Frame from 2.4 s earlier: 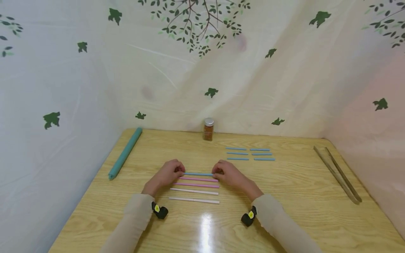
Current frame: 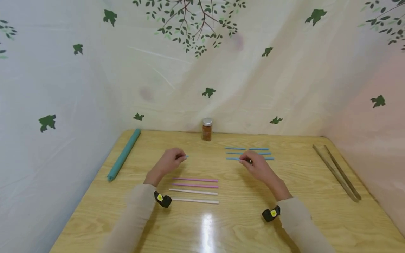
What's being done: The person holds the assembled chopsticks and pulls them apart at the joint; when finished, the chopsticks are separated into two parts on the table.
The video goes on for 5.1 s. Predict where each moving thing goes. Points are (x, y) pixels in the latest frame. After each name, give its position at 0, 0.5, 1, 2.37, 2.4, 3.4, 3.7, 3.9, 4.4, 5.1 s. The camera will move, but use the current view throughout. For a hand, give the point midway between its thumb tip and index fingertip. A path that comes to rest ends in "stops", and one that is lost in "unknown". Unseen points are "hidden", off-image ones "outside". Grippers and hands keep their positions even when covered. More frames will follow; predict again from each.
blue chopstick half: (179, 158) (212, 162) (231, 164) (239, 164) stops
blue chopstick half: (245, 160) (263, 162) stops
left hand: (188, 158) (217, 161) (234, 163) (242, 162) (242, 162) (241, 163) (242, 160) (237, 160) (209, 159) (184, 176)
right hand: (241, 161) (259, 161) (264, 163) (262, 164) (262, 163) (262, 162) (262, 158) (257, 156) (237, 161) (216, 172)

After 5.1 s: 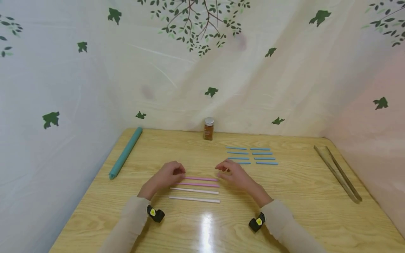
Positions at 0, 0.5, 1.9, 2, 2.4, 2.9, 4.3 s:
pink chopstick half: (185, 178) (185, 178) (197, 166) (197, 166) (200, 167) (185, 161) (227, 169)
pink chopstick half: (208, 180) (208, 179) (219, 167) (219, 167) (221, 168) (234, 166) (268, 166)
left hand: (186, 175) (185, 177) (206, 167) (206, 167) (209, 167) (195, 161) (232, 169)
right hand: (217, 172) (215, 180) (213, 167) (213, 168) (214, 168) (228, 166) (264, 166)

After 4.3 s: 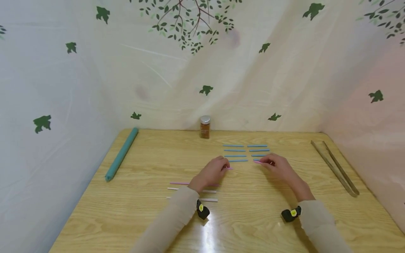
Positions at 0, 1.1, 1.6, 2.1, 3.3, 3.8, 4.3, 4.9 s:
pink chopstick half: (223, 168) (236, 169) stops
left hand: (229, 168) (240, 168) (240, 167) (241, 167) (241, 164) (219, 167) (194, 173) (183, 184)
right hand: (261, 163) (263, 166) (263, 167) (263, 167) (258, 161) (237, 167) (220, 174) (213, 185)

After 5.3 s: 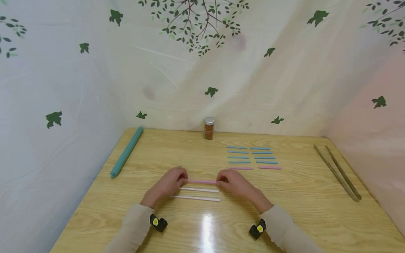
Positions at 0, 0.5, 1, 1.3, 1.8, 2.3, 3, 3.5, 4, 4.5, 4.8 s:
pink chopstick half: (187, 181) (195, 174) (199, 173) (200, 173) (200, 174) (201, 174) (201, 171) (202, 171) (169, 159) (184, 164) (201, 166)
pink chopstick half: (209, 182) (217, 173) (220, 173) (221, 173) (222, 175) (223, 175) (224, 173) (226, 173) (256, 165) (264, 165) (272, 168)
left hand: (188, 180) (200, 174) (207, 174) (209, 174) (208, 175) (209, 175) (209, 172) (209, 172) (176, 160) (190, 164) (206, 165)
right hand: (217, 183) (219, 174) (213, 174) (214, 174) (215, 176) (217, 176) (218, 174) (220, 174) (250, 165) (261, 166) (271, 168)

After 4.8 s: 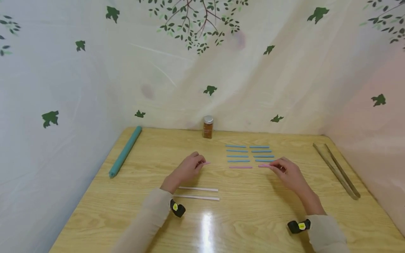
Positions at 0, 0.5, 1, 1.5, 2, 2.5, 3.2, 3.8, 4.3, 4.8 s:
pink chopstick half: (201, 165) (228, 171) (239, 175) (240, 174) stops
left hand: (205, 164) (233, 171) (243, 174) (243, 173) (244, 173) (244, 174) (245, 172) (225, 169) (202, 172) (183, 184)
right hand: (270, 167) (273, 171) (271, 173) (269, 173) (269, 173) (269, 173) (269, 173) (258, 167) (239, 170) (222, 177)

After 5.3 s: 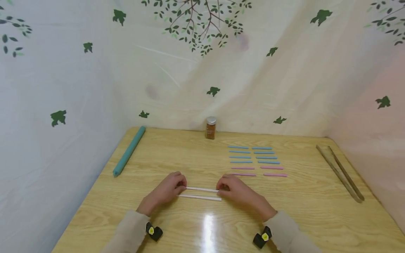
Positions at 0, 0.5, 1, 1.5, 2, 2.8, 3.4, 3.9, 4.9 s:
white chopstick: (197, 188) (206, 181) (211, 175) (213, 175) (215, 176) (216, 178) (217, 178) (219, 177) (219, 174)
left hand: (186, 188) (195, 181) (206, 176) (211, 176) (212, 176) (211, 179) (212, 178) (213, 177) (211, 175)
right hand: (217, 192) (222, 181) (218, 175) (218, 176) (220, 178) (222, 180) (224, 180) (227, 178) (229, 176)

